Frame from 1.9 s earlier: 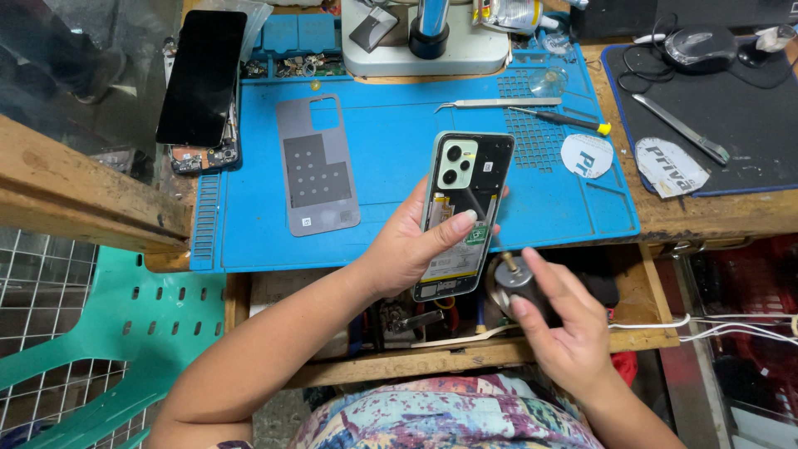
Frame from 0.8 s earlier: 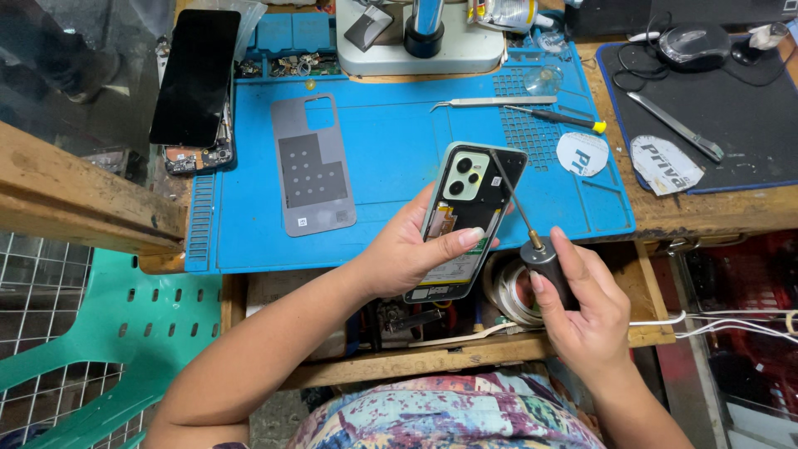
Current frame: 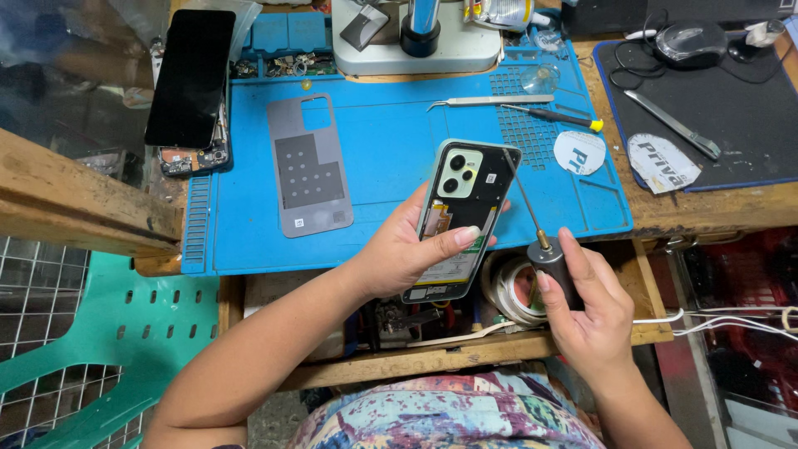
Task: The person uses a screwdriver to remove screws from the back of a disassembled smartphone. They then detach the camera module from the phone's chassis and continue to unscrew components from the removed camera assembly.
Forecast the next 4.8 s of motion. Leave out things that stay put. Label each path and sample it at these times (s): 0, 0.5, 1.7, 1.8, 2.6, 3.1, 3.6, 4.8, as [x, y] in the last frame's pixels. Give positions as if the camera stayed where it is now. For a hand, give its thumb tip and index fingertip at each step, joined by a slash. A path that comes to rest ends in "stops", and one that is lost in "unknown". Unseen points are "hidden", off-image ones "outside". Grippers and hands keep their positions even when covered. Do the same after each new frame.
smartphone with back removed: [461, 221] [459, 219] [461, 220] [462, 221] [457, 210] [480, 199] [453, 200] [453, 200]
electric screwdriver with long bit: [550, 268] [558, 270] [579, 283] [571, 276] [571, 282] [559, 286] [527, 299] [515, 309]
square camera module cover: [459, 172] [456, 169] [458, 170] [459, 171] [470, 150] stops
left hand: [473, 235]/[485, 177] [470, 229]/[483, 181] [473, 232]/[483, 183] [473, 235]/[483, 183] [464, 206]/[457, 151] [474, 198]/[474, 139] [510, 205]/[533, 211] [476, 194]/[506, 187]
right hand: [543, 275]/[561, 231] [550, 279]/[570, 233] [572, 298]/[606, 247] [561, 284]/[589, 238] [565, 288]/[585, 242] [556, 299]/[570, 251] [530, 314]/[537, 264] [518, 327]/[524, 274]

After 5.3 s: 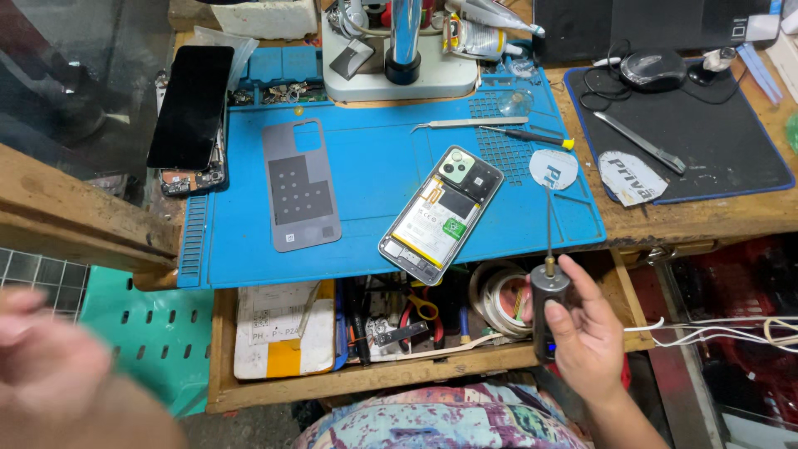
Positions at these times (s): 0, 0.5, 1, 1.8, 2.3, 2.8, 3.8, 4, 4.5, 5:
smartphone with back removed: [440, 215] [440, 215] [440, 215] [494, 216] [459, 264] [449, 253] [446, 269] stops
electric screwdriver with long bit: [549, 297] [565, 291] [566, 296] [572, 293] [574, 289] [550, 286] [547, 287] [550, 285] stops
square camera module cover: [455, 165] [455, 165] [455, 165] [520, 191] [452, 208] [448, 204] [464, 223] stops
right hand: [551, 308]/[562, 260] [569, 302]/[582, 255] [568, 307]/[583, 260] [572, 305]/[589, 257] [562, 300]/[585, 264] [544, 296]/[558, 257] [542, 296]/[552, 260] [547, 295]/[555, 260] [549, 296]/[557, 260] [551, 298]/[560, 262]

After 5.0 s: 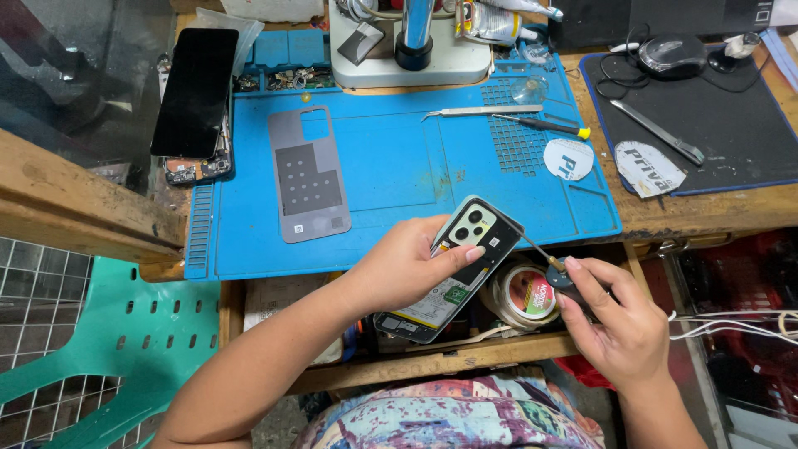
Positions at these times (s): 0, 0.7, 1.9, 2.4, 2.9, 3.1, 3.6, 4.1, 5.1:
smartphone with back removed: [450, 271] [450, 274] [446, 243] [454, 185] stops
electric screwdriver with long bit: [562, 278] [560, 275] [598, 284] [559, 299] [543, 304] [534, 307] [509, 317] [503, 316] [626, 264]
square camera module cover: [473, 226] [475, 231] [446, 183] [429, 132] [424, 138] stops
left hand: [478, 253]/[476, 248] [480, 258]/[481, 252] [460, 209]/[464, 194] [457, 167]/[410, 120] [462, 189]/[419, 135] [477, 218]/[470, 172] [477, 216]/[502, 208] [456, 213]/[483, 200] [383, 134]/[376, 133]
right hand: [561, 295]/[571, 259] [559, 292]/[564, 256] [593, 297]/[615, 249] [564, 308]/[574, 256] [549, 312]/[553, 262] [538, 316]/[541, 267] [519, 327]/[516, 275] [510, 331]/[508, 275] [647, 271]/[673, 206]

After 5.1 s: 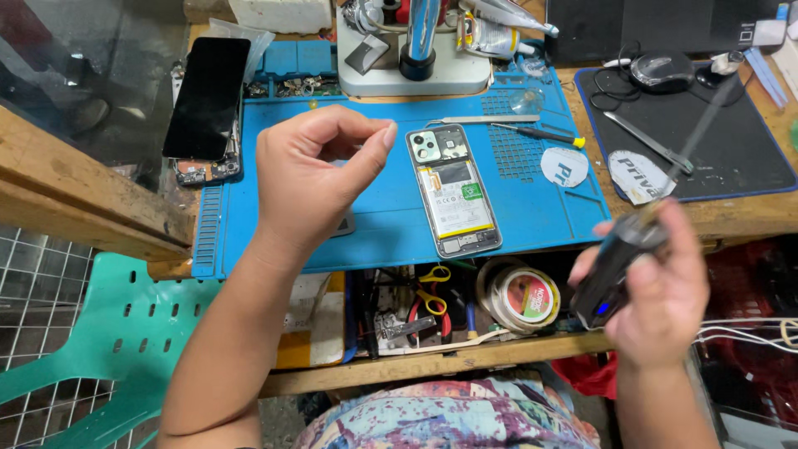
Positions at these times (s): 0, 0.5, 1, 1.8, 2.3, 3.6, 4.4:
smartphone with back removed: [453, 191] [453, 191] [453, 191] [453, 191] [455, 197] [481, 189] [481, 190]
electric screwdriver with long bit: [620, 262] [640, 61] [613, 61] [605, 65] stops
square camera module cover: [425, 147] [425, 147] [425, 147] [425, 147] [410, 184] [445, 209] [444, 210]
left hand: [392, 135]/[385, 135] [358, 142]/[367, 129] [379, 164]/[364, 162] [397, 181]/[400, 156] [415, 212]/[413, 155] [449, 235]/[435, 170] [448, 235]/[435, 171]
right hand: [640, 268]/[663, 208] [629, 57]/[671, 22] [597, 63]/[629, 28] [418, 245]/[464, 154] [479, 247]/[470, 148] [488, 217]/[468, 209] [493, 222]/[469, 214]

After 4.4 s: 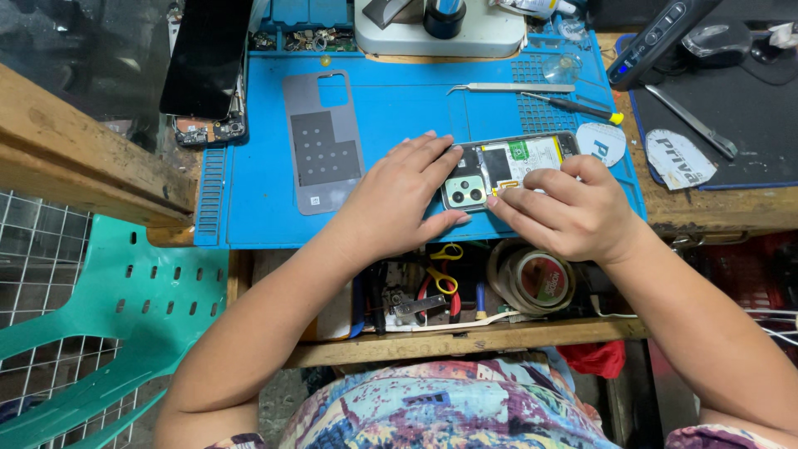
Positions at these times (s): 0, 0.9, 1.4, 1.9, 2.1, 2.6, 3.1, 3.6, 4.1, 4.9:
smartphone with back removed: [509, 172] [509, 172] [507, 170] [507, 169] [507, 169] [509, 168] [510, 168] [500, 172] [494, 175] [526, 170]
square camera module cover: [465, 191] [466, 192] [464, 191] [465, 191] [464, 190] [465, 189] [461, 181] [454, 187] [477, 166] [515, 164]
left hand: [466, 218]/[456, 147] [468, 208]/[456, 148] [468, 210]/[456, 147] [470, 214]/[456, 146] [470, 215]/[456, 147] [470, 212]/[456, 147] [470, 213]/[458, 151] [475, 221]/[451, 118] [472, 223]/[444, 115] [441, 161]/[454, 136]
right hand: [517, 207]/[492, 197] [517, 208]/[493, 195] [512, 202]/[490, 193] [516, 204]/[493, 197] [513, 204]/[493, 197] [511, 203]/[493, 195] [497, 203]/[481, 196] [481, 202]/[454, 174] [493, 171]/[472, 148] [543, 162]/[518, 150]

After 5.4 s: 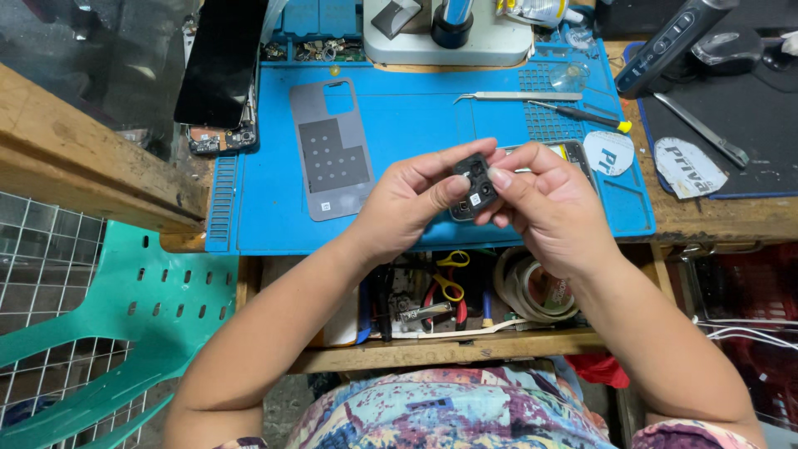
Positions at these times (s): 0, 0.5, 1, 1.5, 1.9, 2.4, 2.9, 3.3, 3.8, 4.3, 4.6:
electric screwdriver with long bit: [672, 42] [672, 42] [727, 168] [539, 289] [538, 288] [537, 290] [538, 289] stops
square camera module cover: [475, 182] [455, 160] [459, 169] [460, 172] [463, 175] [461, 177] [462, 180] stops
left hand: [467, 188]/[489, 148] [437, 157]/[461, 128] [439, 167]/[470, 138] [442, 170]/[475, 140] [444, 176]/[475, 145] [444, 182]/[474, 148] [446, 185]/[477, 153] stops
right hand: [503, 175]/[495, 171] [672, 36]/outside [693, 177]/[769, 96] [535, 304]/[546, 249] [531, 304]/[538, 253] [531, 304]/[537, 256] [532, 303]/[540, 255] stops

